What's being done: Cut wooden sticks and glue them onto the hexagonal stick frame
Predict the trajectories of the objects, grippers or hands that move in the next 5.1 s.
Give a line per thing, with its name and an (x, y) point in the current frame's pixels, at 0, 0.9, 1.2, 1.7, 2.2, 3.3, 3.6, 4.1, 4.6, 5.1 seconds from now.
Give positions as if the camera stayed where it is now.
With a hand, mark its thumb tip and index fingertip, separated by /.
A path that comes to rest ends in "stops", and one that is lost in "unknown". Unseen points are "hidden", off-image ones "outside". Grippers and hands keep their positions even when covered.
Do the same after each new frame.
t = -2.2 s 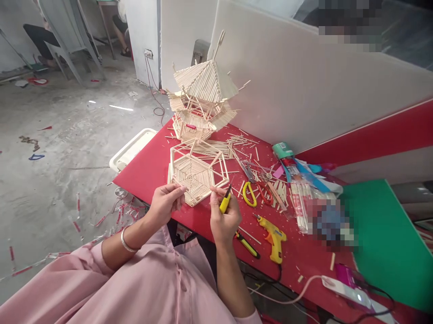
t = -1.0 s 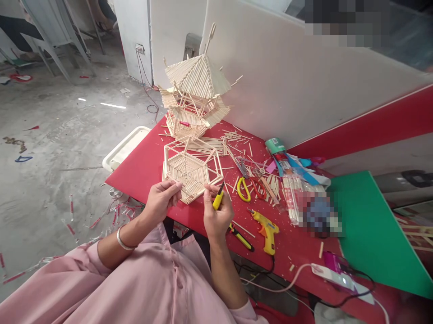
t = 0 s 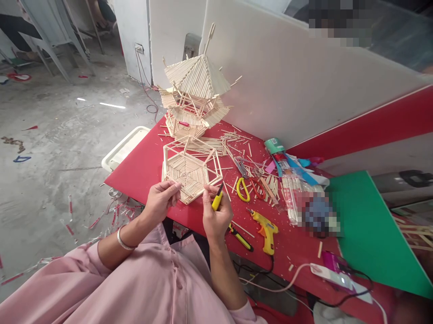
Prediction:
yellow utility knife: (216, 200) (216, 198) (219, 201) (223, 222) (204, 243) (191, 245) (191, 244) (192, 254) (191, 250) (209, 247)
thin wooden stick: (193, 185) (193, 187) (194, 187) (187, 211) (186, 224) (172, 224) (171, 224) (170, 236) (169, 233) (165, 237)
left hand: (183, 183)/(178, 193) (183, 183)/(177, 194) (182, 185)/(178, 193) (185, 209)/(191, 211) (195, 224)/(193, 232) (181, 224)/(181, 234) (180, 224)/(182, 229) (173, 235)/(175, 242) (181, 232)/(179, 243) (172, 236)/(170, 247)
right hand: (206, 192)/(207, 188) (207, 192)/(206, 189) (210, 195)/(209, 191) (205, 217)/(208, 214) (198, 240)/(201, 232) (187, 243)/(190, 234) (189, 243)/(190, 233) (196, 252)/(197, 242) (186, 249)/(187, 239) (205, 248)/(207, 243)

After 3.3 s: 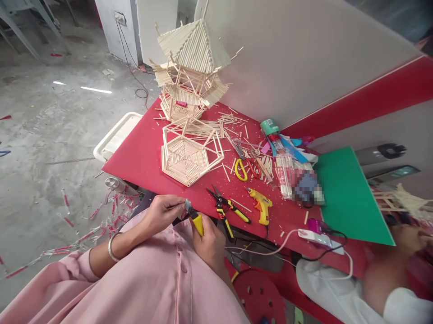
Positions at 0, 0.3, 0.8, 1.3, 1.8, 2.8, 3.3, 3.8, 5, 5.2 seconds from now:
yellow utility knife: (197, 222) (196, 221) (197, 231) (196, 226) (213, 223) (220, 188) (214, 182) stops
thin wooden stick: (177, 204) (177, 204) (177, 215) (176, 213) (173, 216) (192, 179) (193, 167) stops
left hand: (187, 204)/(187, 213) (186, 203)/(188, 208) (181, 214)/(182, 220) (188, 210)/(186, 220) (180, 214)/(178, 225) (188, 171)/(188, 184) (184, 161)/(180, 175) stops
right hand: (193, 221)/(194, 213) (194, 220)/(195, 212) (201, 228)/(201, 220) (193, 226)/(192, 218) (210, 224)/(210, 219) (202, 181)/(206, 183) (204, 177)/(203, 168) stops

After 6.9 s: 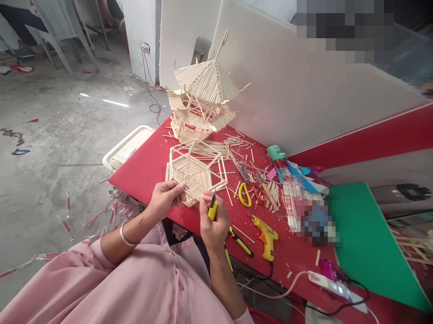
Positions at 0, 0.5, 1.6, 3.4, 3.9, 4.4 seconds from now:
yellow utility knife: (212, 210) (213, 210) (230, 194) (226, 196) (229, 202) (229, 202)
yellow hot glue gun: (267, 234) (267, 234) (267, 234) (267, 234) (266, 232) (258, 223)
right hand: (204, 202)/(204, 194) (204, 202)/(204, 194) (226, 196)/(230, 191) (228, 198)/(236, 193) (266, 245)/(270, 240) unknown

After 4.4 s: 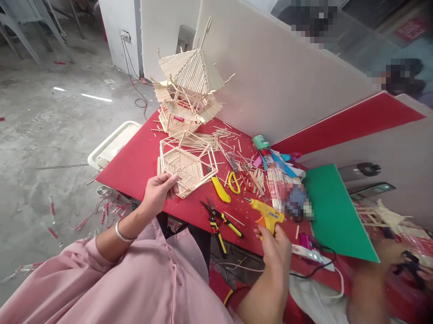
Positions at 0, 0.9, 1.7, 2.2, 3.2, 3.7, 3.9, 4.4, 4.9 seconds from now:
thin wooden stick: (184, 179) (182, 181) (176, 183) stops
yellow hot glue gun: (247, 207) (221, 180) (188, 164) (180, 166) (180, 167) (205, 174) (214, 183) (207, 191) (190, 185)
left hand: (179, 175)/(178, 183) (177, 176)/(176, 189) stops

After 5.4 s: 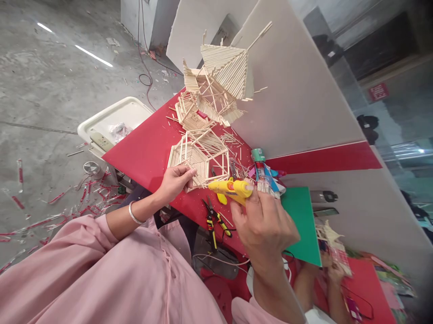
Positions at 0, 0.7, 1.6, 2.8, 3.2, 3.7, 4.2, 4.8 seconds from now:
yellow hot glue gun: (233, 189) (230, 188) (232, 190) (239, 216) (241, 219) stops
left hand: (201, 168)/(191, 183) (202, 167)/(191, 181) (201, 168)/(191, 182) (201, 169)/(194, 178) (200, 169)/(192, 179) (200, 169)/(192, 179) (195, 171)/(190, 168) (197, 171)/(193, 171)
right hand: (242, 197)/(247, 182) (239, 196)/(244, 182) (242, 196)/(246, 185) (237, 216)/(243, 219) (200, 195)/(213, 180) (205, 184)/(207, 180) (212, 189)/(214, 183) (214, 189)/(215, 184)

